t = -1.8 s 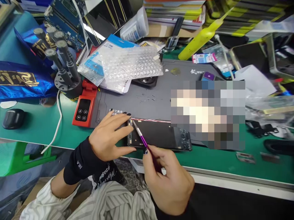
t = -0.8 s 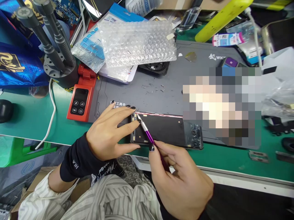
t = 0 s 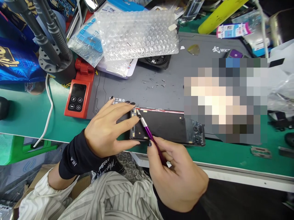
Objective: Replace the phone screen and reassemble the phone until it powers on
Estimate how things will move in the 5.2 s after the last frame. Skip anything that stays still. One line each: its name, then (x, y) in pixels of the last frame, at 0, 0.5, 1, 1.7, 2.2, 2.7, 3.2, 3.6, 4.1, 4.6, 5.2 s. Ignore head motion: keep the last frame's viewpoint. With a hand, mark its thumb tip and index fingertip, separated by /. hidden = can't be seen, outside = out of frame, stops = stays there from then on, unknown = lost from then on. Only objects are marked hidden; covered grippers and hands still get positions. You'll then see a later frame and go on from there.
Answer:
purple precision knife: (151, 136) (152, 137) (153, 136) (154, 133) (154, 132) (154, 133) (154, 133) (155, 132) (155, 132) (155, 132) (164, 135)
right hand: (151, 143)/(152, 140) (153, 143)/(152, 142) (155, 145)/(154, 143) (159, 141)/(157, 143) (159, 143)/(157, 143) (158, 143)/(157, 142) (157, 143)/(157, 141) (160, 141)/(157, 139) (159, 138)/(156, 134) (160, 141)/(159, 137) (166, 142)/(167, 139)

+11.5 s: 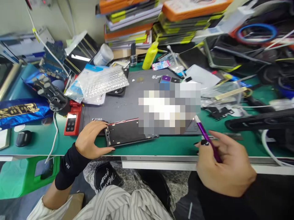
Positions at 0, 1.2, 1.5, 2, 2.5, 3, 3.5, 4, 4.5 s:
black phone frame with red edge: (131, 131) (156, 115) (147, 103) (129, 99) (133, 98) (133, 98) (132, 98) stops
purple precision knife: (208, 140) (215, 130) (215, 130) hidden hidden hidden hidden hidden hidden
left hand: (114, 148)/(108, 125) (154, 130)/(149, 101) (138, 100)/(137, 83) (118, 95)/(119, 86) (120, 95)/(120, 86) (119, 95)/(118, 85) (118, 102)/(115, 90) (119, 98)/(116, 90) (116, 103)/(114, 91)
right hand: (202, 142)/(209, 130) (170, 127)/(162, 111) (146, 94)/(141, 88) (130, 94)/(131, 86) (131, 97)/(131, 87) (132, 97)/(132, 87) (131, 99)/(129, 87) (130, 98)/(128, 87) (129, 100)/(126, 89)

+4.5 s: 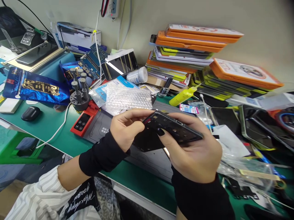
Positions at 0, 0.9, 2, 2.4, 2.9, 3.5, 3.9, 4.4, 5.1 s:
left hand: (146, 127)/(153, 114) (154, 125)/(156, 115) (158, 123)/(157, 115) (155, 123)/(160, 115) (158, 124)/(161, 115) (157, 123)/(158, 116) (156, 125)/(162, 118) (157, 121)/(159, 119) (158, 121)/(158, 121)
right hand: (159, 129)/(164, 118) (160, 130)/(166, 117) (162, 130)/(167, 118) (164, 130)/(170, 116) stops

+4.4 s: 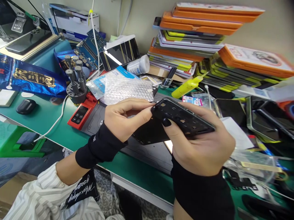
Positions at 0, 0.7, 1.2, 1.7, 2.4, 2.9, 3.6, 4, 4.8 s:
left hand: (157, 110)/(160, 108) (158, 111)/(159, 110) (161, 111)/(158, 110) (154, 111)/(158, 110) (153, 110)/(160, 109) (162, 112)/(158, 108) (166, 114)/(156, 110) (164, 115)/(156, 110) (167, 115)/(160, 108)
right hand: (163, 120)/(172, 105) (163, 120)/(171, 105) (163, 120)/(171, 105) (163, 120)/(171, 105) (164, 120)/(173, 106) (165, 121)/(173, 105) (162, 120)/(173, 105) (161, 120)/(175, 105) (165, 119)/(179, 105)

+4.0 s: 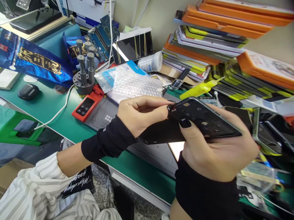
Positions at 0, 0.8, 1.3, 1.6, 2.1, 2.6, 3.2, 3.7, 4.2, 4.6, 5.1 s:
black phone frame with red edge: (187, 122) (190, 123) (188, 122) (194, 125) (192, 126) (192, 127) (172, 121) (152, 161) (128, 163) (136, 199) outside
dark flat razor blade: hidden hidden hidden hidden hidden hidden (247, 215) (247, 215) (247, 215) outside outside
left hand: (187, 113)/(175, 107) (190, 113)/(180, 105) (193, 109)/(175, 105) (188, 111)/(190, 107) (187, 112)/(178, 108) (177, 111)/(184, 108) (154, 127)/(147, 112) (108, 142)/(139, 130) (107, 124)/(144, 131) (127, 141)/(163, 175) outside
right hand: (176, 119)/(196, 104) (180, 118)/(199, 104) (176, 119)/(197, 102) (186, 118)/(211, 102) (185, 122)/(210, 104) (182, 122)/(206, 105) (200, 115)/(212, 103) (188, 182)/(179, 162) outside/(255, 213) outside outside

